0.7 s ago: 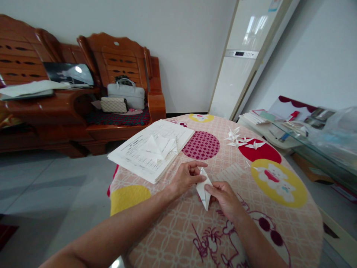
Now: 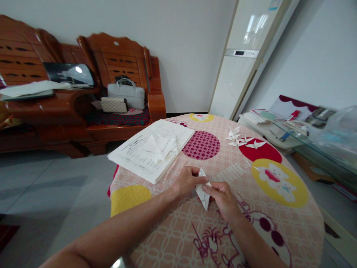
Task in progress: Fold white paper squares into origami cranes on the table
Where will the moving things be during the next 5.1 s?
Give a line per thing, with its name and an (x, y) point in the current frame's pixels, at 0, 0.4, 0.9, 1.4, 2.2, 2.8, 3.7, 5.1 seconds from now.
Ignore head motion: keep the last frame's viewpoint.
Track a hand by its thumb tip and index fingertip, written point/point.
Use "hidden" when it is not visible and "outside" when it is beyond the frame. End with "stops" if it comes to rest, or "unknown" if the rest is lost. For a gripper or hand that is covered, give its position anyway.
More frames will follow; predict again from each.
left hand: (209, 180)/(204, 183) (207, 174)/(200, 178) (198, 162)/(199, 171) (205, 181)/(197, 183) (201, 175)/(196, 178) (198, 168)/(193, 173) (202, 181)/(196, 184) (196, 188)/(201, 182)
right hand: (203, 186)/(200, 195) (202, 187)/(200, 197) (203, 188)/(200, 196) (199, 189)/(197, 194) (197, 190)/(199, 197) (200, 190)/(200, 197) (203, 192)/(203, 198) (206, 199)/(199, 190)

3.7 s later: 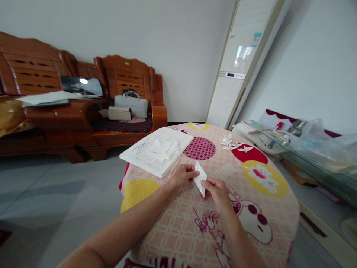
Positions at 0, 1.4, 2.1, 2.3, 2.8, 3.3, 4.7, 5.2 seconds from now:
partly folded white paper crane: (200, 178) (200, 184) (202, 186) (203, 187) (204, 188) (205, 187) (207, 186) (208, 184)
left hand: (201, 173)/(196, 177) (196, 181)/(200, 177) (196, 183)/(200, 179) (196, 183)/(199, 181) (197, 184)/(202, 183) (199, 183)/(205, 180) (201, 185)/(206, 183) (206, 189)/(204, 186)
right hand: (202, 181)/(202, 188) (205, 191)/(199, 184) (210, 190)/(206, 181) (210, 189)/(206, 181) (210, 188)/(205, 182) (211, 186)/(206, 181) (210, 187)/(208, 177) (211, 185)/(208, 177)

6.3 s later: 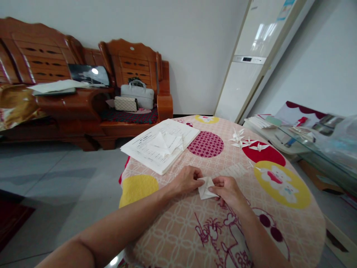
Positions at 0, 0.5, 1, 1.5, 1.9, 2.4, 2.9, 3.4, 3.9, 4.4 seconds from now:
left hand: (202, 182)/(200, 183) (205, 190)/(210, 179) (206, 189)/(213, 177) (203, 183)/(210, 173) (210, 181)/(212, 173) (198, 184)/(207, 177) (198, 180)/(204, 182) (204, 189)/(204, 188) (198, 183)/(204, 186) (198, 178)/(201, 186)
right hand: (211, 188)/(209, 185) (214, 191)/(212, 189) (211, 198)/(203, 199) (205, 199)/(202, 201) (205, 199)/(201, 201) (204, 199)/(201, 199) (199, 196)/(201, 198) (200, 197)/(201, 196) (203, 191)/(201, 195) (203, 186)/(203, 192)

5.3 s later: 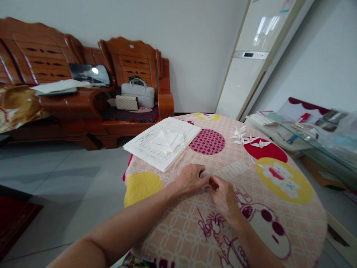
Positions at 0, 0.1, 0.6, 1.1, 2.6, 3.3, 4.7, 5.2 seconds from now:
left hand: (207, 176)/(203, 179) (205, 174)/(203, 178) (204, 174)/(203, 176) (204, 173)/(202, 176) (204, 178)/(208, 171) (202, 183)/(210, 169) (202, 180)/(211, 182) (201, 180)/(210, 180)
right hand: (210, 188)/(205, 184) (211, 189)/(205, 183) (214, 179)/(212, 179) (211, 177)/(210, 180) (208, 184)/(207, 179) (211, 184)/(208, 181) (213, 188)/(206, 185) (215, 184)/(213, 186)

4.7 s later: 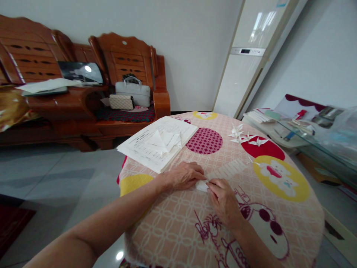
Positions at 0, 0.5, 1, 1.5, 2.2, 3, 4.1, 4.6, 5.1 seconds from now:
partly folded white paper crane: (203, 185) (204, 185) (204, 185) (204, 184) (208, 184) (207, 185) (210, 177) (216, 191) (215, 197)
left hand: (199, 181)/(208, 182) (198, 181)/(207, 181) (196, 183)/(205, 180) (196, 183)/(205, 179) (200, 183)/(211, 182) (200, 183)/(211, 181) (204, 186)/(193, 158) (212, 200)/(209, 177) (209, 200)/(209, 181)
right hand: (210, 189)/(203, 186) (213, 185)/(210, 187) (210, 179)/(209, 182) (218, 190)/(216, 194) (215, 182)/(215, 184) (210, 181)/(210, 182) (215, 186)/(215, 180) (211, 201)/(209, 192) (208, 209)/(208, 216)

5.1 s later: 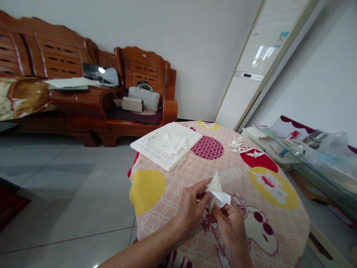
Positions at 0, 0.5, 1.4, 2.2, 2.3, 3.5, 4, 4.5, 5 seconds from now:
partly folded white paper crane: (218, 194) (223, 199) (224, 200) (225, 207) (224, 208) (214, 203) (216, 190) (215, 186) (213, 188)
left hand: (213, 194)/(213, 179) (216, 203)/(218, 180) (218, 203)/(222, 189) (221, 209)/(224, 213) (221, 210)/(224, 214) (213, 197)/(211, 209) (220, 187)/(214, 196) (218, 185)/(215, 189) (216, 191)/(214, 189)
right hand: (211, 203)/(210, 210) (226, 209)/(221, 199) (226, 203)/(225, 198) (220, 206)/(222, 212) (219, 206)/(221, 212) (222, 206)/(217, 207) (222, 190)/(218, 194) (219, 184)/(216, 191) (217, 188)/(213, 190)

